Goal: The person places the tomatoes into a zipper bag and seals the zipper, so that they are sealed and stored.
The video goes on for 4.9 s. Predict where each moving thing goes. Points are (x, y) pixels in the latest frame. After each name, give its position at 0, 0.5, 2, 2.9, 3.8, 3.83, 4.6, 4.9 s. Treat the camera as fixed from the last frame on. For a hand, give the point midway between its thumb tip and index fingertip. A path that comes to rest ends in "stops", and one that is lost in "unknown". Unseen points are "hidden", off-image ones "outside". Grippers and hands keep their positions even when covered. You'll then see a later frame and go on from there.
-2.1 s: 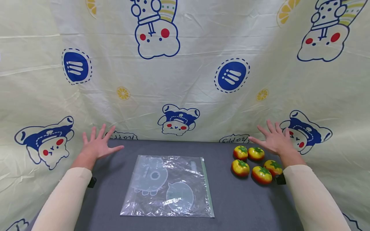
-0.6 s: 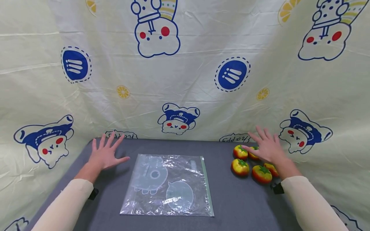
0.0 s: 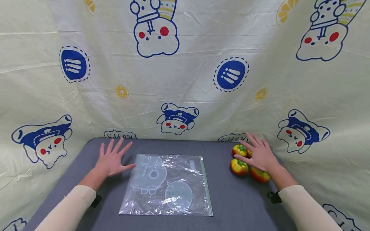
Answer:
left hand: (141, 153) (148, 158) (174, 174) (183, 181) (190, 185) (189, 185) (186, 186) (185, 186)
right hand: (243, 148) (237, 154) (220, 172) (214, 175) (211, 172) (211, 172) (211, 174) (211, 176)

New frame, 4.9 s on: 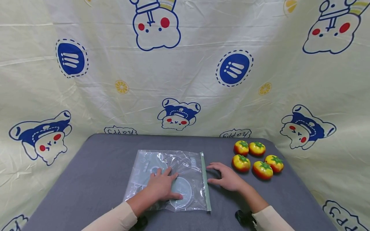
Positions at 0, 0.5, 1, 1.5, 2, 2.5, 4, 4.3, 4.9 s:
left hand: (187, 183) (186, 183) (186, 183) (185, 183) (185, 183) (197, 183) (203, 181) (201, 180) (204, 181)

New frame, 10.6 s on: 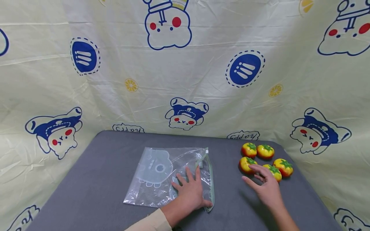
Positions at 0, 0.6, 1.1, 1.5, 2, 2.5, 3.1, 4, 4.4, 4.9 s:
yellow-red tomato: (271, 173) (271, 173) (271, 173) (271, 174) (271, 174) (271, 174) (271, 174) (270, 175) (266, 174) (261, 175)
right hand: (251, 168) (272, 169) (282, 168) (281, 169) (280, 170) (280, 170) (280, 172) (279, 172) (274, 171) (269, 172)

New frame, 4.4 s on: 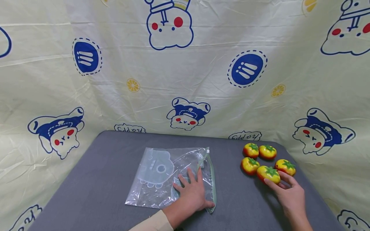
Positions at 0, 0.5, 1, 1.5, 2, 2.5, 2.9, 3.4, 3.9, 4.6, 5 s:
yellow-red tomato: (268, 175) (263, 176) (254, 176) (241, 177) (232, 175) (224, 173) (220, 172) (217, 172) (213, 172) (208, 169) (206, 168)
right hand: (277, 172) (271, 173) (261, 173) (249, 174) (240, 172) (233, 170) (229, 170) (226, 170) (222, 171) (218, 168) (216, 167)

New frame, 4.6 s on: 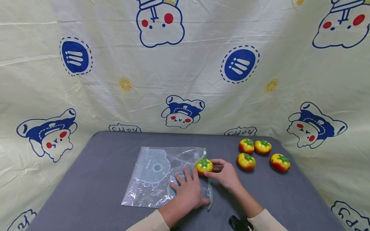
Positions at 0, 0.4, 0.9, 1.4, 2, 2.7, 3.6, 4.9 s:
yellow-red tomato: (204, 167) (202, 166) (199, 165) (199, 164) (198, 164) (197, 163) (196, 162) (194, 162)

